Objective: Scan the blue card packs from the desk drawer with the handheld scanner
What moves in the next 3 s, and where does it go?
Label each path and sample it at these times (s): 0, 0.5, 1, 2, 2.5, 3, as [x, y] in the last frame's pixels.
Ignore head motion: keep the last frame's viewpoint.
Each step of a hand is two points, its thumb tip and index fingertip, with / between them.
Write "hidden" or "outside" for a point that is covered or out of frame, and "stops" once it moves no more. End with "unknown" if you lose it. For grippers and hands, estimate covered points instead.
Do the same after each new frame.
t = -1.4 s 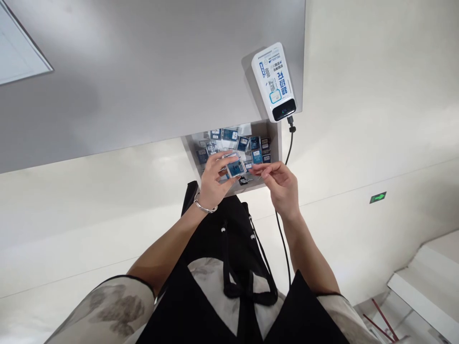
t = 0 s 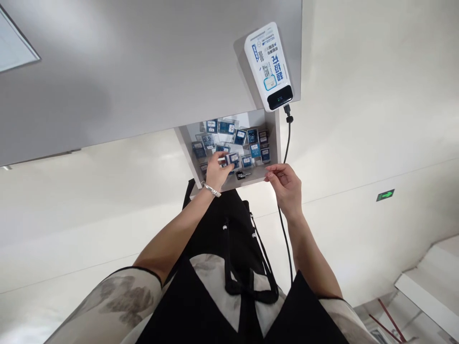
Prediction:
white power bank with blue print: [269, 67] [269, 67] [269, 67] [269, 67] [274, 69] [324, 135]
left hand: [233, 164]/[227, 153] [235, 164]/[233, 159] [231, 164]/[232, 158] [263, 198]/[256, 200] unknown
right hand: [268, 172]/[267, 170] [268, 173]/[267, 171] [268, 169]/[266, 168] [272, 141]/[272, 135] [267, 105]/[299, 70] [324, 152]/[314, 148]

